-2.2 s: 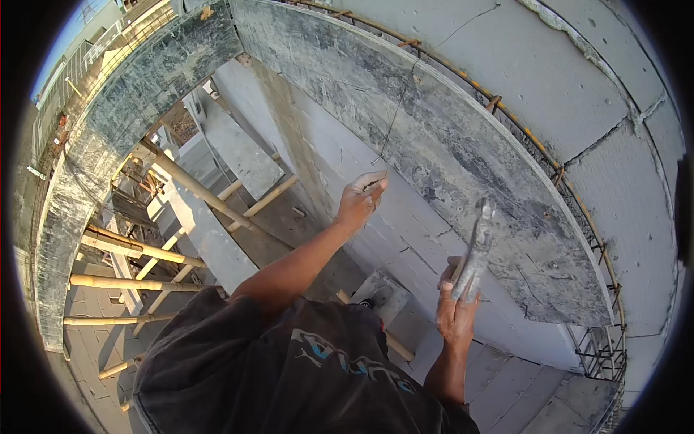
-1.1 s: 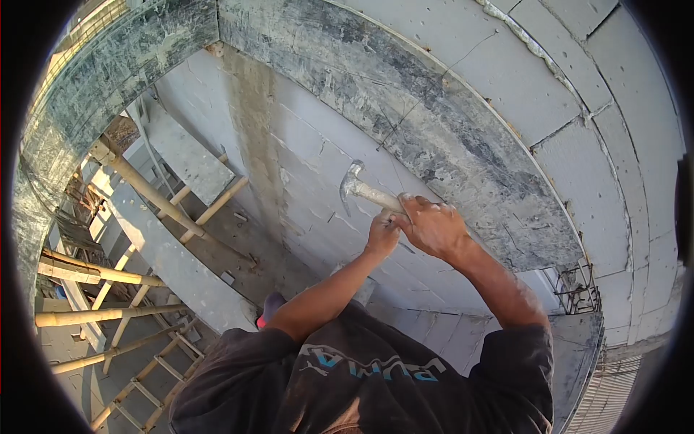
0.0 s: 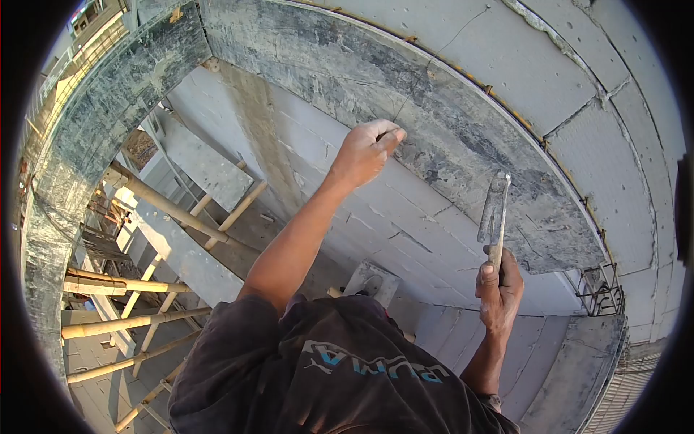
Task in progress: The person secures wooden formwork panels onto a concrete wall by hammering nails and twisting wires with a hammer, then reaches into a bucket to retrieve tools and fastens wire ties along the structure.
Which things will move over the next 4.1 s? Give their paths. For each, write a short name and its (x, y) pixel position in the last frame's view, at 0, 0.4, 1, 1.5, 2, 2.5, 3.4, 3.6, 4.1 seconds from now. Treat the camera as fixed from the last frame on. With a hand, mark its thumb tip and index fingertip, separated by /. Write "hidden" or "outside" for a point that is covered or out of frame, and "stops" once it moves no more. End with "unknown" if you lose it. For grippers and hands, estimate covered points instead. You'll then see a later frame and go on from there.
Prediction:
claw hammer with wooden handle: (496, 228) (486, 228) (483, 224) (485, 224) (487, 229) (484, 230) (476, 232) stops
thin tie wire: (400, 107) (390, 119) stops
left hand: (404, 136)/(401, 139) (353, 161)/(351, 160) (383, 180)/(378, 183) (395, 182)/(390, 187) (383, 142)/(380, 155) (385, 158)/(380, 170) (402, 163)/(395, 169) (378, 152)/(375, 163) (400, 164)/(397, 174)
right hand: (487, 262)/(488, 250) (479, 261)/(481, 250) (476, 255)/(476, 245) (478, 254)/(476, 245) (481, 257)/(479, 247) (478, 258)/(475, 251) (470, 260)/(469, 253) stops

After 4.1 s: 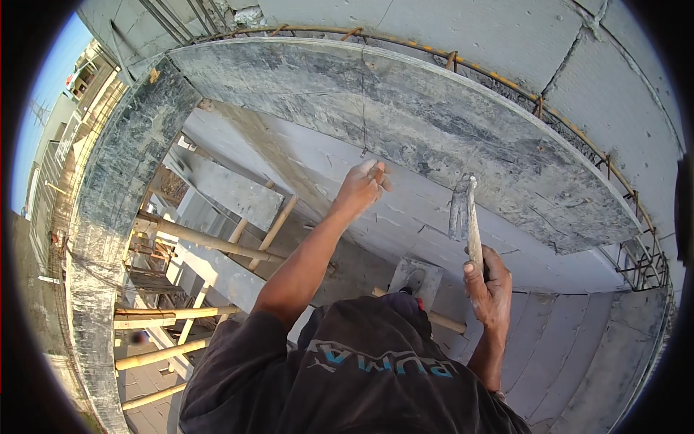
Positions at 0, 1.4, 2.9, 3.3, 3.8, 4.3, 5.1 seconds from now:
claw hammer with wooden handle: (473, 228) (477, 240) (456, 247) (449, 243) (431, 240) (429, 250) (387, 215)
left hand: (385, 163)/(388, 173) (353, 142)/(357, 152) (374, 153)/(371, 160) (360, 153)/(360, 156) (367, 155)/(369, 160) (366, 155)/(371, 157) (355, 152)/(363, 161)
right hand: (466, 263)/(472, 252) (471, 273)/(478, 264) (454, 281)/(464, 270) (447, 278)/(458, 266) (433, 275)/(442, 264) (431, 284)/(444, 272) (403, 243)/(415, 224)

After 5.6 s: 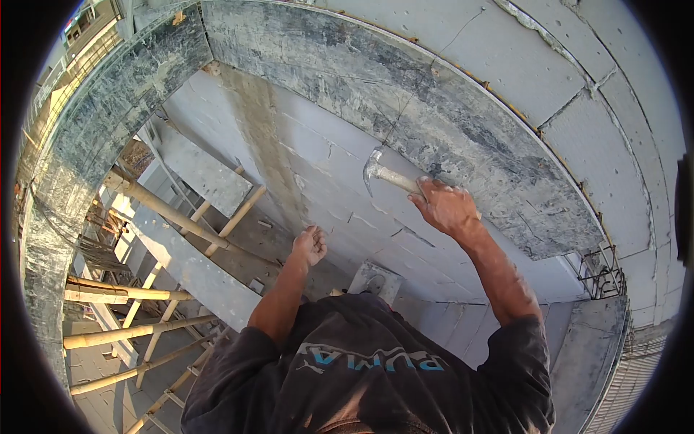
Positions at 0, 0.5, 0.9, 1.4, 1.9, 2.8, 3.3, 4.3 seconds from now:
claw hammer with wooden handle: (396, 179) (367, 209) (358, 232) (394, 180) (370, 225) (581, 238) (575, 250) (574, 214)
left hand: (314, 225)/(320, 229) (306, 238)/(310, 242) (318, 267)/(318, 270) (305, 327)/(307, 321) (308, 334)/(308, 326) (309, 116)/(318, 125) (302, 95)/(316, 109) (250, 18)/outside
right hand: (416, 201)/(426, 190) (390, 232)/(401, 212) (387, 243)/(393, 222) (406, 203)/(418, 193) (398, 224)/(410, 212) (567, 227)/(551, 233) (564, 242)/(549, 250) (557, 208)/(546, 217)

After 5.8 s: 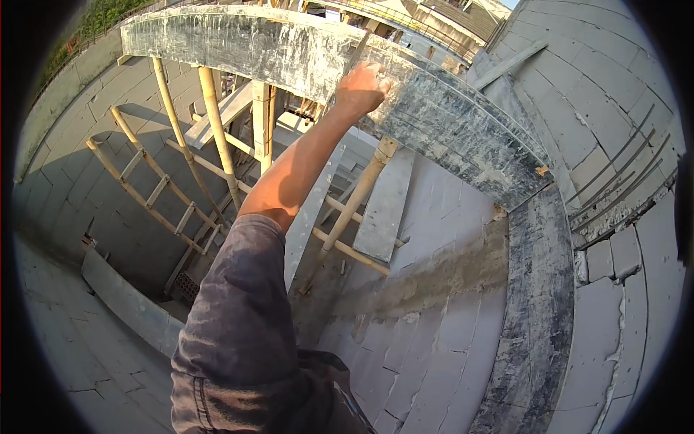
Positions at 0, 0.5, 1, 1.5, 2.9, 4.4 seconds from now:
claw hammer with wooden handle: hidden hidden hidden outside (240, 328) (248, 298)

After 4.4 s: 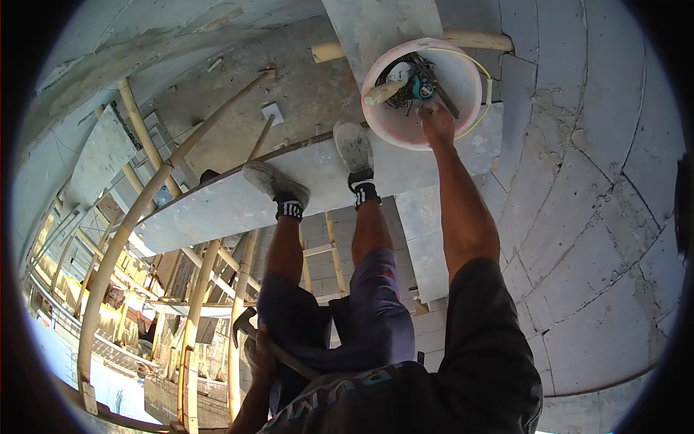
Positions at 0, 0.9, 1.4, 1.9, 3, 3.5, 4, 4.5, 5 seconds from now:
claw hammer with wooden handle: (266, 345) (159, 385) outside outside hidden outside outside hidden hidden
left hand: (261, 326)/(266, 335) (149, 397)/(149, 371) outside outside unknown
right hand: (420, 109)/(424, 111) outside outside outside unknown

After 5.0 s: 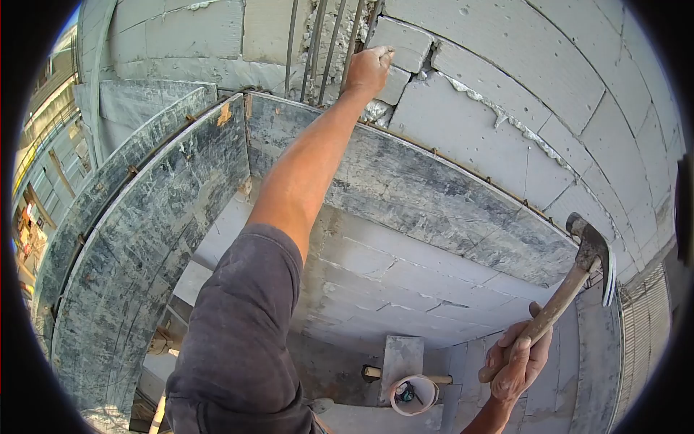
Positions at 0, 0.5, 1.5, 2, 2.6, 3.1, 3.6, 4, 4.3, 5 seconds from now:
claw hammer with wooden handle: (562, 298) (512, 107) (421, 64) (415, 76) (431, 65) (416, 74) (426, 59) (432, 65) (430, 65) (450, 61)
left hand: (395, 55)/(391, 51) (394, 57)/(388, 54) (394, 58)/(389, 57) (396, 60)/(385, 63) (393, 60)/(387, 61) (392, 62)/(386, 64) (394, 62)/(388, 62) (391, 63)/(386, 61) (387, 65)/(383, 55) (385, 59)/(383, 54)
right hand: (531, 334)/(528, 310) (503, 144)/(498, 141) (417, 90)/(430, 99) (415, 97)/(429, 107) (418, 88)/(431, 96) (416, 93)/(431, 104) (421, 87)/(434, 99) (423, 92)/(437, 102) (423, 89)/(437, 99) (439, 85)/(450, 90)

